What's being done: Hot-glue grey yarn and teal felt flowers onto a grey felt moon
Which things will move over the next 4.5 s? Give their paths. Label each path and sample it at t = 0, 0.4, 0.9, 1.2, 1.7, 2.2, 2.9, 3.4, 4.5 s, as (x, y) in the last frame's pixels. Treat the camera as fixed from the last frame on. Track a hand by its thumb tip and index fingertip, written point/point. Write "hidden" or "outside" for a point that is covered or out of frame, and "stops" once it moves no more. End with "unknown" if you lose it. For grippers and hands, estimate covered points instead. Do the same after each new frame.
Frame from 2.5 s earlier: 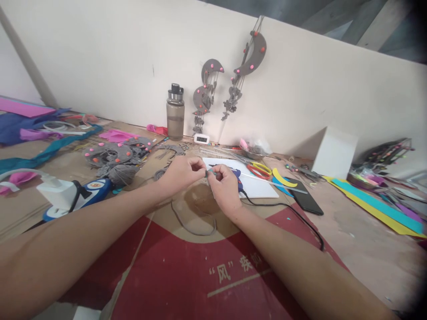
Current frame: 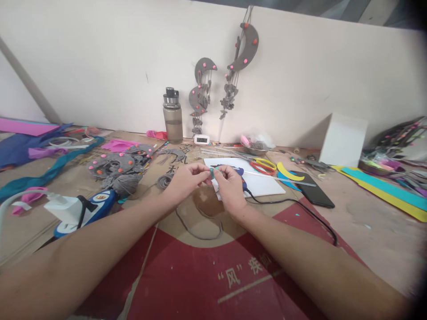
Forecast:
teal felt flower: (212, 173) (211, 173) (211, 174) (208, 171) (210, 170) (205, 168) (189, 159) (196, 162) (198, 168)
grey yarn strand: (199, 238) (199, 238) (200, 238) (200, 238) (200, 238) (200, 239) (193, 234) (191, 231) (191, 231)
blue hot glue gun: (240, 175) (240, 175) (240, 175) (240, 175) (240, 175) (240, 175) (240, 175) (240, 175) (237, 160)
left hand: (212, 173)/(213, 174) (211, 171)/(211, 173) (211, 171)/(210, 174) (207, 169)/(205, 172) (210, 169)/(208, 171) (207, 167)/(203, 168) (189, 157)/(186, 160) (195, 159)/(192, 161) (199, 163)/(196, 168)
right hand: (215, 171)/(215, 174) (215, 170)/(215, 174) (213, 171)/(214, 176) (211, 172)/(209, 175) (214, 170)/(213, 173) (211, 172)/(212, 169) (204, 179)/(199, 182) (241, 169)/(244, 178) (231, 172)/(233, 163)

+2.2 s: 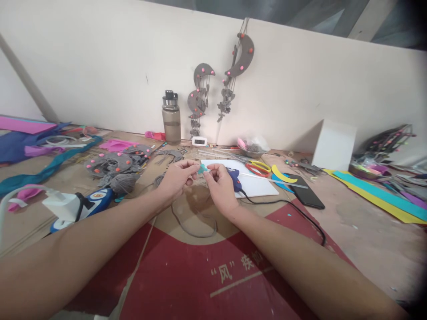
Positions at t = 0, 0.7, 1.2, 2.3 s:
teal felt flower: (202, 168) (186, 159) (192, 162) (194, 168)
grey yarn strand: (195, 236) (188, 232) stops
blue hot glue gun: (234, 176) (234, 176) (234, 176) (232, 161)
left hand: (203, 167)/(199, 168) (186, 157)/(183, 160) (191, 160)/(189, 162) (195, 163)/(192, 168)
right hand: (207, 173)/(208, 169) (199, 178)/(195, 181) (236, 170)/(239, 179) (226, 172)/(229, 164)

